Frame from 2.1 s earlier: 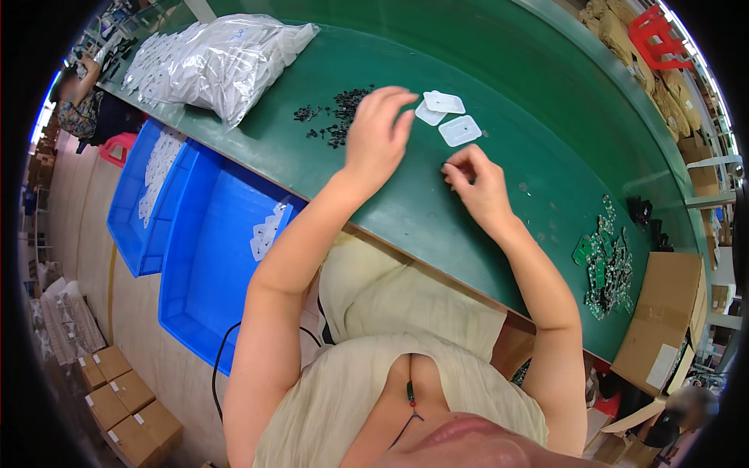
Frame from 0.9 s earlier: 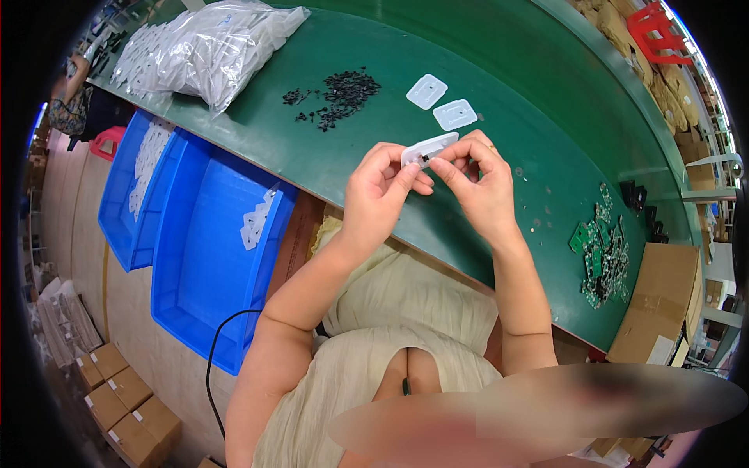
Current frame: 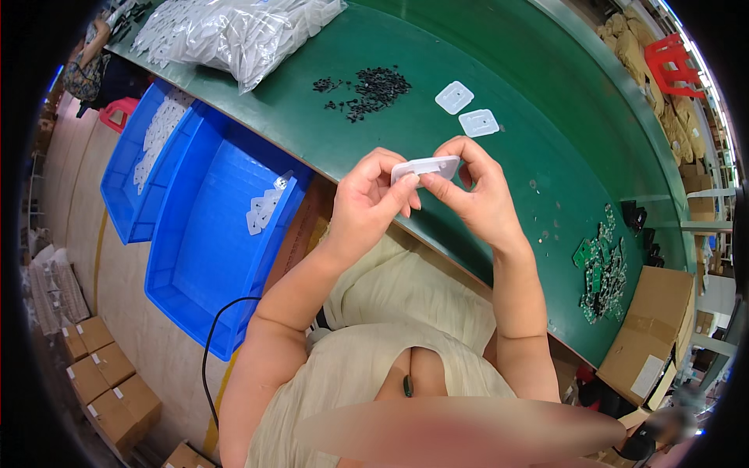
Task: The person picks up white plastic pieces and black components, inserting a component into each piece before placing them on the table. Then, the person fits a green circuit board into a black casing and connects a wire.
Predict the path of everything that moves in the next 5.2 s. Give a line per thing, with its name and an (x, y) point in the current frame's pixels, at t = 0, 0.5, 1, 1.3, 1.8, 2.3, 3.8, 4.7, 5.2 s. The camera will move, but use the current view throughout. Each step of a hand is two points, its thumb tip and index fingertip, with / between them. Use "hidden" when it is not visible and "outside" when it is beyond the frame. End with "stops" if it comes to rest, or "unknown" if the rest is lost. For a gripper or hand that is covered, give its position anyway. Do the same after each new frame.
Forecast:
white plastic piece: (425, 168) (277, 152) (264, 210) (254, 221) stops
white plastic piece: (479, 122) (479, 122) (481, 143) (436, 154) (296, 162) (313, 155) (417, 166) (390, 163) (389, 184)
small black component: (423, 173) (272, 154) hidden hidden hidden hidden hidden hidden hidden
small black component: hidden hidden hidden hidden hidden hidden (418, 169) (400, 182) (391, 189)
left hand: (413, 177)/(412, 178) (257, 160)/(266, 150) (263, 211)/(262, 209) (249, 190)/(241, 185) (300, 165)/(310, 152) (311, 158)/(313, 156) (416, 184)/(416, 157) (388, 178)/(391, 174) (378, 191)/(381, 190)
right hand: (427, 176)/(441, 162) (435, 137)/(451, 114) (479, 152)/(492, 133) (440, 150)/(447, 143) (344, 130)/(351, 119) (354, 95)/(362, 89) (432, 173)/(439, 170) (406, 175)/(416, 170) (398, 188)/(409, 171)

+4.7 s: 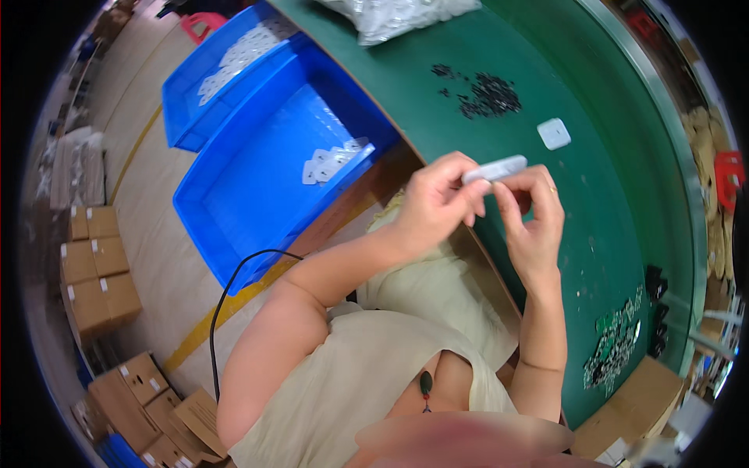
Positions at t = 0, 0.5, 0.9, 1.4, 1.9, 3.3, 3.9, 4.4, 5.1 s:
white plastic piece: (495, 171) (485, 189) (412, 145) (318, 168) (312, 172) stops
white plastic piece: (554, 133) (554, 133) (554, 133) (556, 166) (496, 165) (458, 147) (507, 155) (534, 171) (536, 186)
small black component: (493, 191) (481, 194) (402, 144) hidden hidden hidden hidden hidden hidden
small black component: hidden hidden hidden hidden hidden hidden (548, 163) (538, 183) (528, 191)
left hand: (484, 183)/(487, 181) (470, 192)/(471, 191) (380, 135)/(391, 128) (327, 159)/(331, 164) (371, 142)/(362, 126) (454, 155)/(460, 147) (502, 163)/(508, 159) (533, 187)/(536, 179) (520, 195)/(525, 190)
right hand: (501, 187)/(512, 186) (488, 195)/(503, 185) (513, 153)/(518, 136) (547, 164)/(563, 153) (506, 158)/(508, 152) (518, 123)/(519, 121) (557, 153)/(553, 158) (550, 179)/(545, 180) (536, 202)/(545, 206)

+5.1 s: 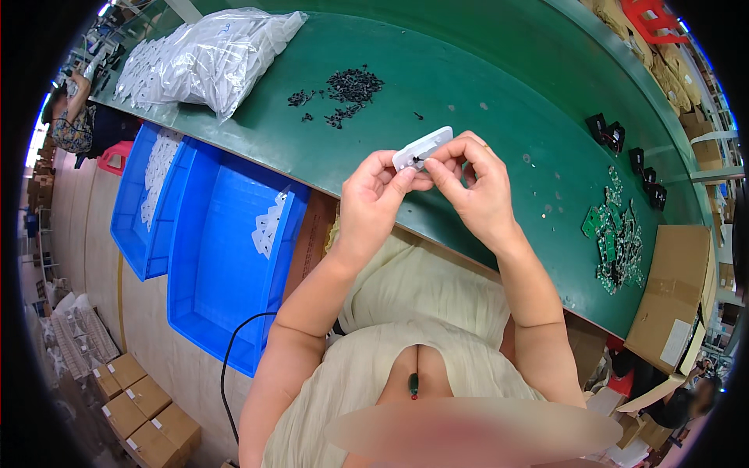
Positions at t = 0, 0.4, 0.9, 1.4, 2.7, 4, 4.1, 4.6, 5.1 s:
white plastic piece: (423, 149) (408, 159) (395, 176) (246, 178) hidden hidden hidden hidden hidden
small black component: (417, 159) (408, 168) (303, 173) (242, 181) hidden hidden hidden hidden hidden
black casing with wire: (598, 128) (598, 128) (598, 128) (598, 128) (566, 178) (532, 165) (530, 167) (529, 173) (530, 175)
green circuit board: (591, 222) (591, 222) (591, 222) (591, 222) (591, 222) (591, 222) (590, 217) (562, 175) (558, 177)
left hand: (411, 168)/(414, 159) (401, 173)/(400, 170) (380, 188)/(383, 180) (236, 189)/(240, 177) (545, 170)/(537, 160) (525, 167)/(524, 159) (526, 169)/(527, 160) (529, 167)/(533, 168) (530, 168)/(534, 170)
right hand: (431, 164)/(442, 162) (422, 167)/(433, 163) (398, 188)/(414, 174) (424, 174)/(434, 148) (544, 196)/(554, 176) (576, 228)/(590, 226) (583, 230)/(591, 226) (569, 192)/(567, 186) (566, 191)/(563, 186)

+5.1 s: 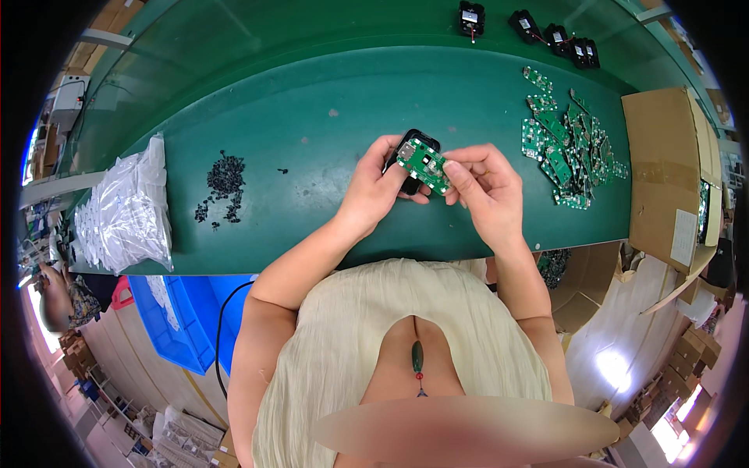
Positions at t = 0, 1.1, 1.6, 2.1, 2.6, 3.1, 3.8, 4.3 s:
black casing with wire: (411, 160) (395, 172) (381, 172) (370, 171) (357, 164) stops
green circuit board: (425, 165) (411, 161) (407, 163) (403, 164) (391, 157) (393, 162) stops
left hand: (408, 151)/(418, 145) (414, 170)/(413, 153) (407, 169)/(410, 139) (402, 173)/(405, 147) (388, 167)/(397, 139) (393, 170)/(390, 139) (395, 165)/(392, 139) (391, 168)/(393, 149)
right hand: (450, 164)/(447, 159) (430, 154)/(431, 145) (433, 146)/(423, 147) (412, 149)/(408, 148) (423, 147)/(421, 139) (426, 168)/(416, 157) (428, 170)/(413, 155) (422, 173)/(409, 157)

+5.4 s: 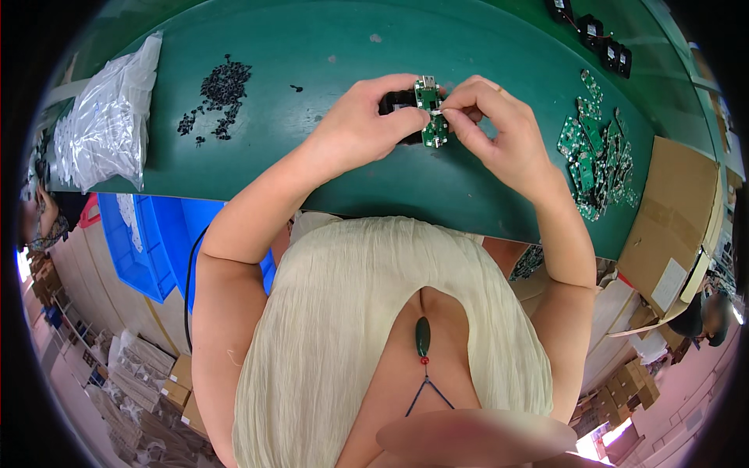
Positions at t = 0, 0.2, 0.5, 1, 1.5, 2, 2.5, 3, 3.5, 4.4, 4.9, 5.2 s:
black casing with wire: (404, 112) (400, 116) (398, 114) (395, 117) (389, 112) (408, 84) (418, 89) (422, 94) (418, 90) outside stops
green circuit board: (431, 111) (425, 116) (421, 111) (425, 114) (398, 127) (412, 106) (419, 98) (417, 97) (417, 90) outside outside outside
black casing with wire: (546, 3) (546, 3) (546, 3) (546, 3) (546, 3) (546, 3) (546, 3) (546, 3) (546, 3) (546, 3) outside outside
black casing with wire: (559, 8) (559, 8) (559, 8) (559, 8) (559, 8) (559, 8) (559, 8) (559, 8) (559, 8) outside (630, 47) (629, 45)
black casing with wire: (591, 32) (591, 32) (591, 32) (591, 32) (591, 32) (591, 32) (591, 32) (591, 32) (591, 32) (638, 49) (654, 56) (660, 64)
black casing with wire: (616, 57) (616, 57) (616, 57) (616, 57) (616, 57) (616, 57) (616, 57) (616, 57) (616, 57) (616, 57) (664, 78) (656, 89)
left hand: (424, 115)/(438, 100) (420, 117)/(430, 101) (419, 116)/(430, 95) (420, 112)/(426, 95) (409, 99)/(427, 85) (408, 85)/(422, 69) (405, 86)/(416, 66) (398, 90)/(416, 66) (408, 87)/(413, 60) outside outside outside
right hand: (453, 116)/(455, 108) (447, 119)/(451, 114) (439, 118)/(447, 112) (433, 145)/(414, 74) (411, 160)/(407, 104) (425, 119)/(429, 105) (431, 101)/(441, 98) (428, 101)/(435, 94) (420, 102)/(439, 46) (538, 1)/outside (597, 67)/(611, 55) (584, 92)/(598, 90)

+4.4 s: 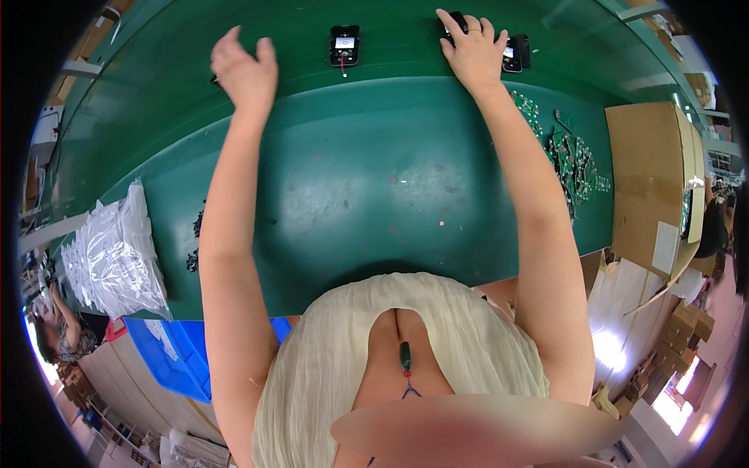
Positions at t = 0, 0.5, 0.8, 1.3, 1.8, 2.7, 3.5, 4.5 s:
green circuit board: (241, 118) (205, 85) stops
black casing with wire: (344, 46) (336, 40) (363, 96) (376, 171) (378, 186) (374, 191) (374, 190) (384, 198)
green circuit board: (523, 104) (523, 104) (524, 101) (424, 168) (402, 239) (405, 228) (407, 214) (390, 216)
black casing with wire: (454, 26) (535, 54) (526, 69) stops
black casing with wire: (533, 66) (558, 56) (556, 85) stops
black casing with wire: (514, 53) (570, 76) (565, 106) stops
left hand: (271, 39)/(236, 30) (356, 41)/(333, 26) (376, 71)/(364, 70) (371, 162)/(377, 152) (371, 177)/(376, 166) (374, 180)/(378, 167) (372, 182)/(377, 171) (390, 204)/(387, 181)
right hand: (445, 37)/(439, 9) (523, 74)/(532, 53) (520, 105)/(533, 96) (450, 147)/(438, 131) (427, 202)/(414, 194) (430, 188)/(417, 179) (430, 179)/(420, 172) (411, 194)/(416, 183)

